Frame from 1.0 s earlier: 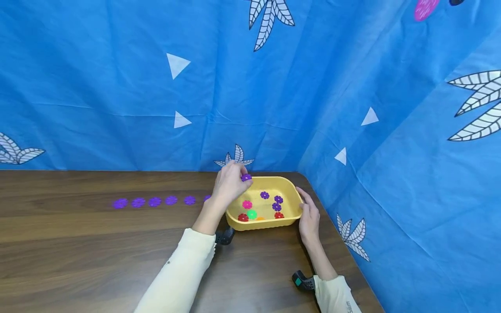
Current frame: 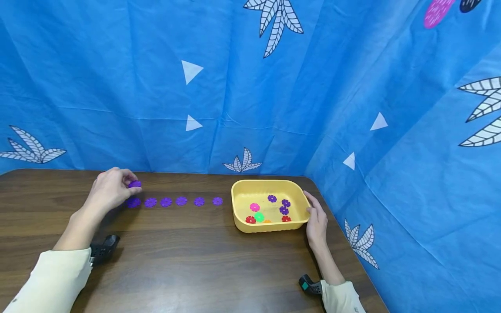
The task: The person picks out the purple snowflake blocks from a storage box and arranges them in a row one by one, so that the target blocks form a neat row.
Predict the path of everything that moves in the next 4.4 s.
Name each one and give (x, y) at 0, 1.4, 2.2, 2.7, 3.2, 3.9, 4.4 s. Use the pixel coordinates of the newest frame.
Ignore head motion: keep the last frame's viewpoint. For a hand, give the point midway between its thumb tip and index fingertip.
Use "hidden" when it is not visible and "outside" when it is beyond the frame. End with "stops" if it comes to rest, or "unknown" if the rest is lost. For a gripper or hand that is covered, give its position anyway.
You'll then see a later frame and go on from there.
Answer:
purple snowflake block: (135, 184) hidden (119, 202) stops
purple snowflake block: (272, 198) (272, 198) (272, 198) (272, 198) (273, 204) (275, 212) (276, 212)
left hand: (135, 187) (137, 179) (230, 183) (271, 193) (280, 210) (271, 213) (272, 215)

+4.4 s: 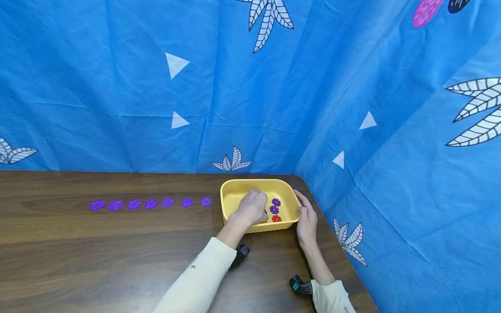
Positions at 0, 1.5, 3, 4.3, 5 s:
purple snowflake block: (265, 212) (163, 181) (79, 202) (79, 206) (79, 206)
left hand: (262, 215) (163, 183) (75, 204) (195, 179) (271, 193)

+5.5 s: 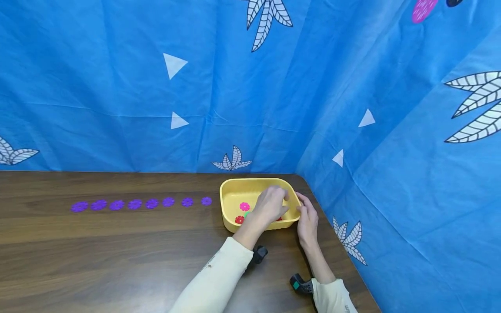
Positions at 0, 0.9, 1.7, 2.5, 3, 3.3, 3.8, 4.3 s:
purple snowflake block: hidden hidden hidden (248, 183) (197, 176) (159, 178) (89, 188) (61, 202)
left hand: (288, 206) (271, 210) (268, 207) (247, 179) (195, 172) (156, 175) (83, 184) (49, 200)

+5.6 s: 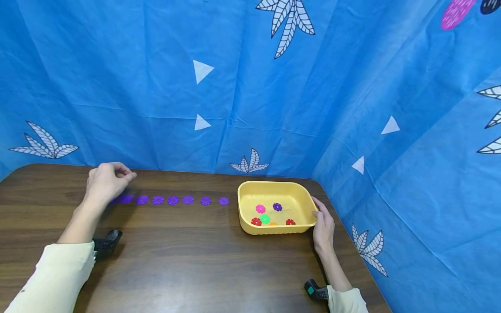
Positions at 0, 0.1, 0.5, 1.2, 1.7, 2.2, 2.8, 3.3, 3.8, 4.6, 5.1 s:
purple snowflake block: (277, 207) (277, 207) (277, 207) (277, 207) hidden hidden hidden (280, 201) (250, 184) (167, 179) (127, 183)
left hand: (127, 175) (138, 175) (182, 174) (251, 179) (283, 208) (275, 212) (274, 214) (283, 201) (252, 181) (165, 175) (125, 180)

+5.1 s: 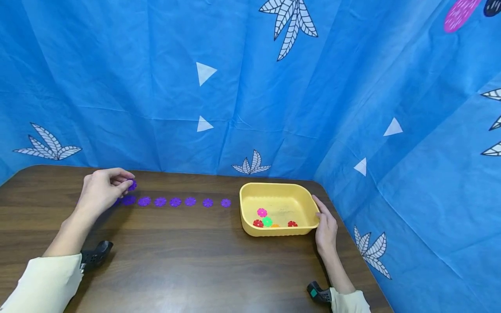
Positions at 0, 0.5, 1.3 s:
purple snowflake block: (131, 184) (88, 197) (75, 199)
left hand: (128, 181) (81, 190) (65, 195)

